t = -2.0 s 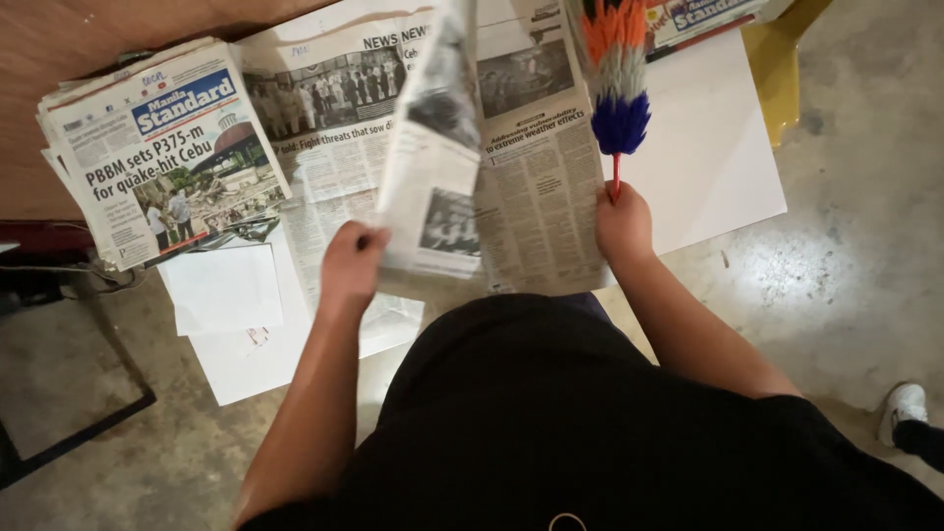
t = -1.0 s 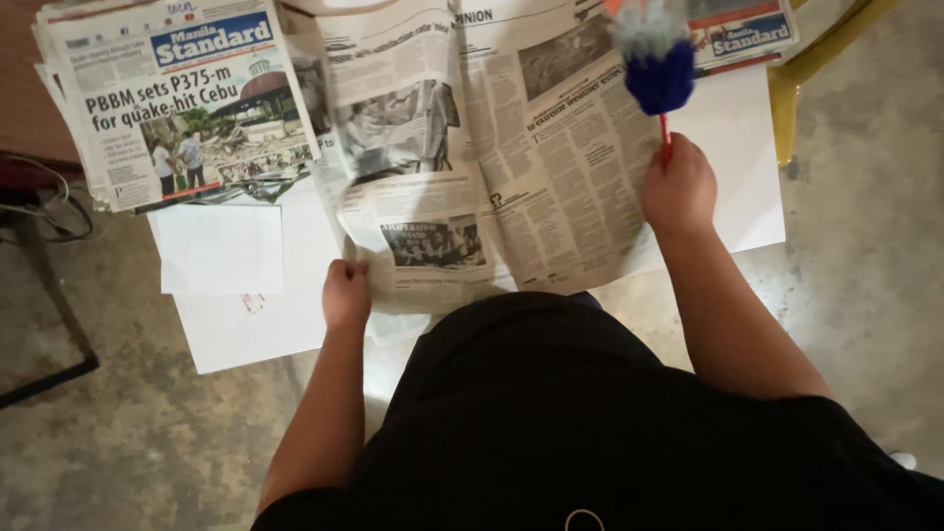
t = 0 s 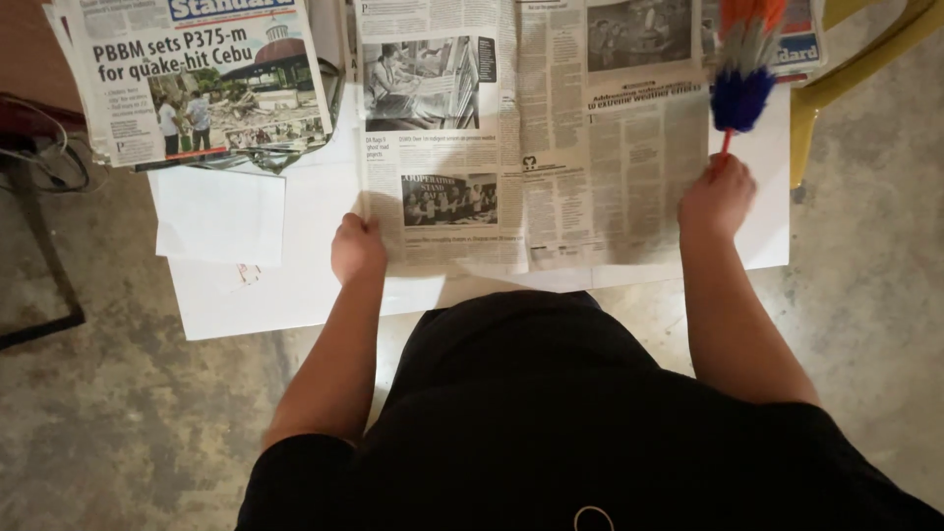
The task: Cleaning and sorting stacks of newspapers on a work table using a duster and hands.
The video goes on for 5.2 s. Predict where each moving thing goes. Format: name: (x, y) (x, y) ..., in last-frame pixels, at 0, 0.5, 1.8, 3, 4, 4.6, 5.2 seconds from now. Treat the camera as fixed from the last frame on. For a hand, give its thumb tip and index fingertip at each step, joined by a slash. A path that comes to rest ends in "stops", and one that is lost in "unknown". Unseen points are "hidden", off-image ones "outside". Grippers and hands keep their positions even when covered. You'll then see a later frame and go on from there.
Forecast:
multicolored feather duster: (746, 52) (445, 211) (518, 69) (538, 72) (489, 68) (432, 151) (547, 210)
open newspaper: (521, 130) (493, 133) stops
left hand: (374, 219)/(363, 230) (433, 291)/(425, 246) (436, 291)/(419, 240) (421, 199)/(396, 151) (420, 210)/(379, 158) stops
right hand: (714, 168)/(715, 162) (546, 239)/(546, 242) (574, 178)/(568, 140) (578, 174)/(580, 135) (576, 168)/(557, 122) (556, 211)/(529, 181) (622, 289)/(610, 265)

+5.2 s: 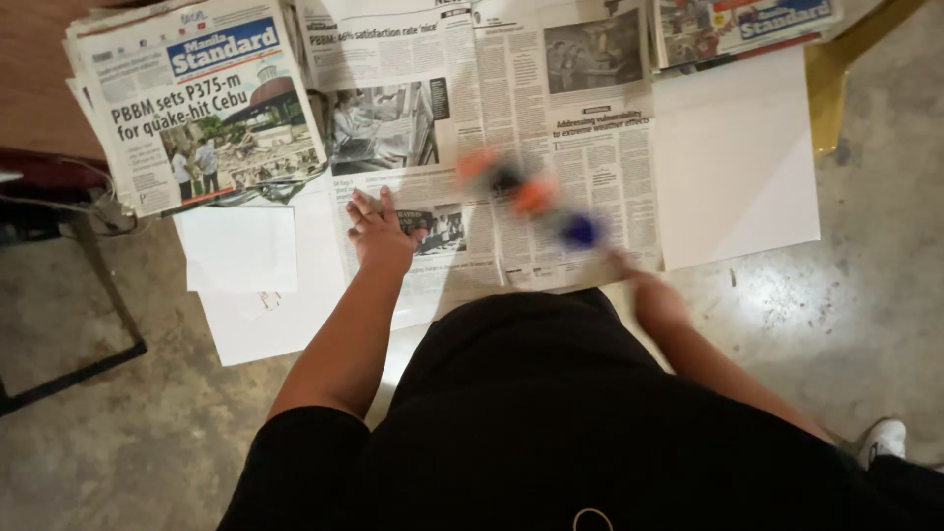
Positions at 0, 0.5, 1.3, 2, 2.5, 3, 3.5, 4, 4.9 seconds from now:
multicolored feather duster: (555, 212) (556, 230) (737, 202) (723, 195) (683, 170) (723, 85) (634, 112) (671, 99) (576, 107)
left hand: (424, 230)/(381, 187) (427, 224)/(383, 181) (575, 285)/(596, 266) (580, 275)/(580, 265) (596, 262)/(587, 264) (551, 244)/(542, 256) (453, 260)/(454, 261) (398, 271)/(402, 270) (369, 286)/(360, 288)
right hand: (639, 285)/(624, 262) (653, 312)/(643, 284) (732, 311)/(731, 310) (766, 295)/(763, 294) (720, 272)/(717, 271) (692, 202)/(678, 225) (637, 213)/(642, 217) (649, 203)/(638, 205) (630, 198)/(636, 170)

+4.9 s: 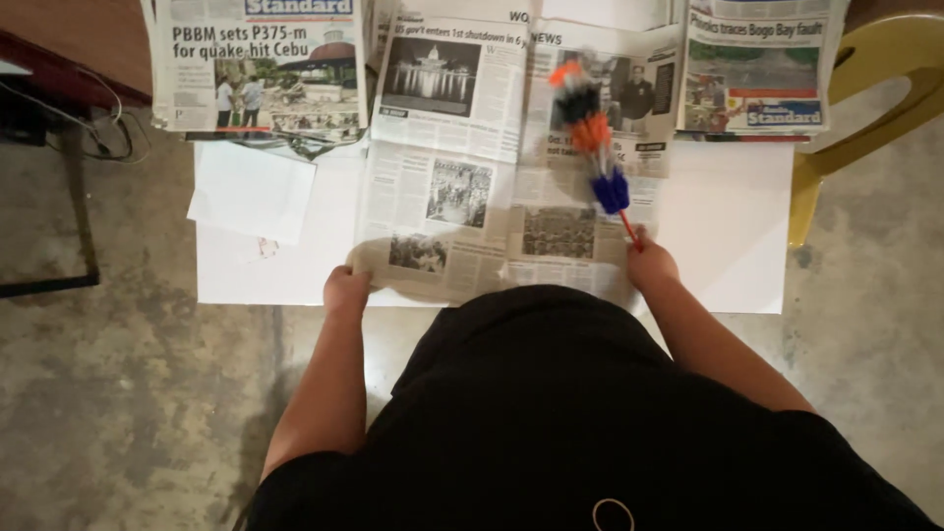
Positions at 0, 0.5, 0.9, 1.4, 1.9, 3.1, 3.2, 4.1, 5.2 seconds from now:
multicolored feather duster: (599, 156) (598, 156) (543, 169) (487, 119) (459, 268) (552, 287) (657, 273) (709, 227) (709, 227)
left hand: (368, 273)/(357, 274) (366, 286)/(357, 282) (391, 300)/(428, 266) (396, 316)/(413, 284) (398, 316)/(414, 292) (402, 315)/(414, 287) (403, 320)/(413, 287) stops
right hand: (631, 247)/(640, 224) (630, 242)/(648, 223) (597, 247)/(595, 238) (591, 161)/(578, 148) (559, 273)/(539, 267) (645, 352)/(630, 332) (691, 374)/(693, 334) (621, 287)/(644, 282) (646, 268)/(654, 280)

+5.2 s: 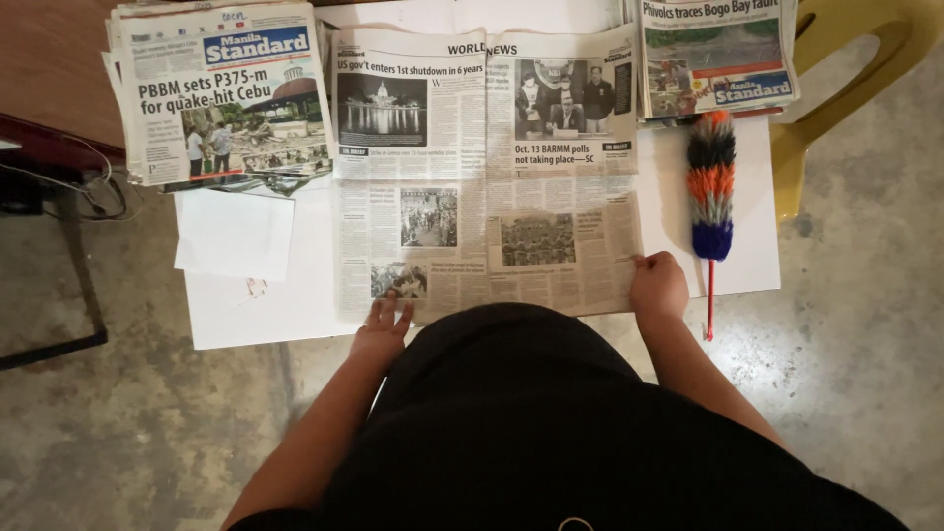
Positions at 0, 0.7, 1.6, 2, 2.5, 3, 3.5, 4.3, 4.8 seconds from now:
multicolored feather duster: (711, 207) (711, 207) (711, 207) (711, 207) (711, 207) (711, 207) (635, 208) (461, 261) (445, 99)
open newspaper: (487, 177) (469, 174) (466, 177) (475, 182) (470, 179) stops
left hand: (407, 340)/(410, 303) (394, 336)/(400, 300) (383, 224)/(381, 222) (341, 238)/(332, 242) (327, 240)/(318, 240) (444, 299)/(457, 277) (463, 300)/(475, 282) (445, 314)/(452, 289) (452, 314)/(462, 287)
right hand: (638, 256)/(649, 267) (569, 259)/(580, 261) (508, 244)/(502, 237) (565, 287)/(572, 239) (598, 259)/(610, 224) (671, 304)/(678, 305) (647, 292)/(651, 289) (564, 232)/(537, 231) (542, 166)/(528, 149)

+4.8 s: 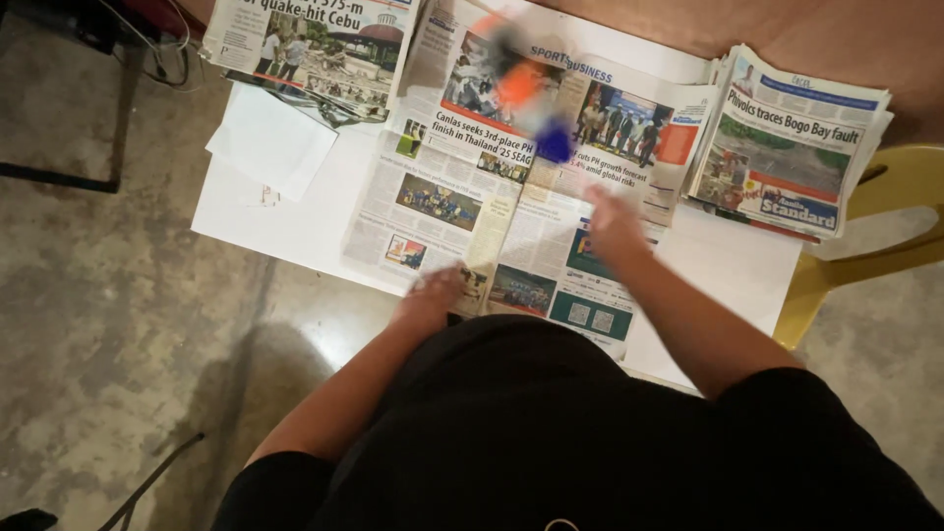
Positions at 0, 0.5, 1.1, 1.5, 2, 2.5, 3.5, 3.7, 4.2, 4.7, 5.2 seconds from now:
multicolored feather duster: (535, 112) (525, 103) (506, 126) (455, 237) (500, 250) (728, 342) (714, 313) stops
open newspaper: (525, 183) (525, 183) (525, 183) (525, 183) (525, 183) (525, 183) (530, 204) (534, 202) (528, 198) (522, 199) (517, 201)
left hand: (452, 310)/(473, 289) (416, 313)/(429, 271) (405, 318)/(407, 273) (395, 319)/(402, 276) (408, 314)/(410, 285) (412, 319)/(408, 282) (407, 319)/(411, 280) (411, 316)/(413, 281) (404, 321)/(407, 281) (407, 318)/(406, 280) (491, 244)/(491, 235)
right hand: (598, 211)/(592, 191) (600, 188)/(583, 153) (589, 197)/(571, 173) (555, 302)/(526, 270) (591, 337)/(588, 302) (674, 443)/(700, 417) (620, 338)/(630, 344) (624, 331)/(629, 347) (630, 319)/(640, 328) (614, 301)/(619, 309) (526, 274)/(532, 262)

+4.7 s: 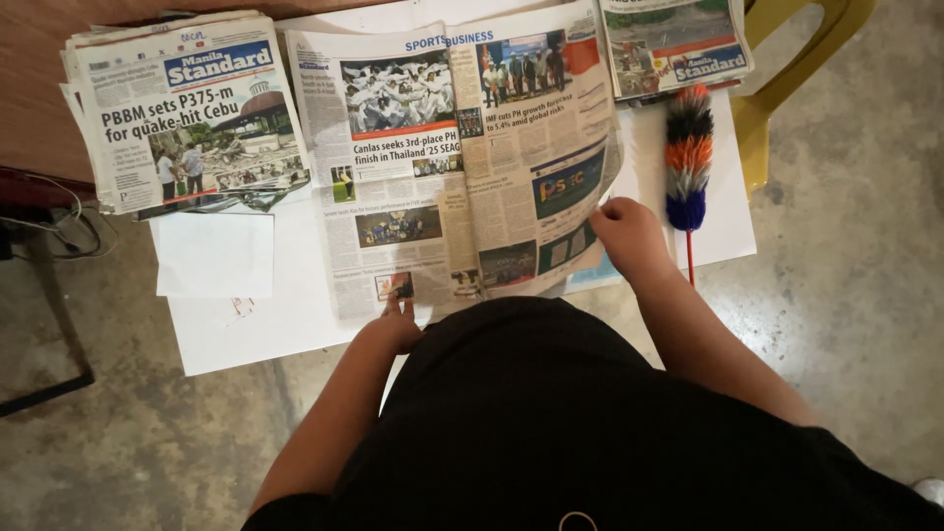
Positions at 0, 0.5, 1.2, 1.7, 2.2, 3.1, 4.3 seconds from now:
open newspaper: (465, 171) (461, 175) (457, 173) (461, 157) (447, 162) (437, 166) (454, 158)
left hand: (427, 330)/(406, 299) (460, 227)/(456, 218) (438, 239)/(432, 223) (353, 277)/(342, 257) (379, 275)/(385, 247) (474, 261)/(490, 238) (329, 290)/(325, 266)
right hand: (596, 214)/(604, 218) (506, 236)/(505, 222) (474, 287)/(461, 284) (579, 280)/(565, 235) (601, 265)/(578, 248) (600, 252)/(570, 247) (596, 267)/(575, 255)

